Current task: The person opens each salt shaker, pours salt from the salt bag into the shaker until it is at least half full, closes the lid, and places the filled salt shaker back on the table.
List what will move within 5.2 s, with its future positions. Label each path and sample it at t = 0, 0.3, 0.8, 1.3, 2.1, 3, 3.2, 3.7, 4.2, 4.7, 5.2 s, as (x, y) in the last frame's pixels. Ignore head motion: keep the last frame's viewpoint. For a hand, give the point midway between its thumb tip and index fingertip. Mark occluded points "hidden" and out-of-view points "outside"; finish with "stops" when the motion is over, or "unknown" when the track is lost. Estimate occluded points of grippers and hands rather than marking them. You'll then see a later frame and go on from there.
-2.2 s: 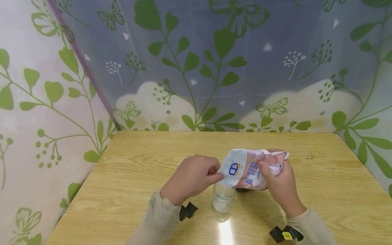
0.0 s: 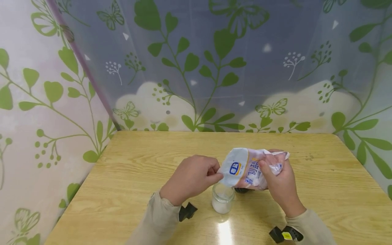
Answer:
right hand: (259, 157) (259, 157) (259, 157) (269, 154) (271, 157) (272, 154) (273, 157) stops

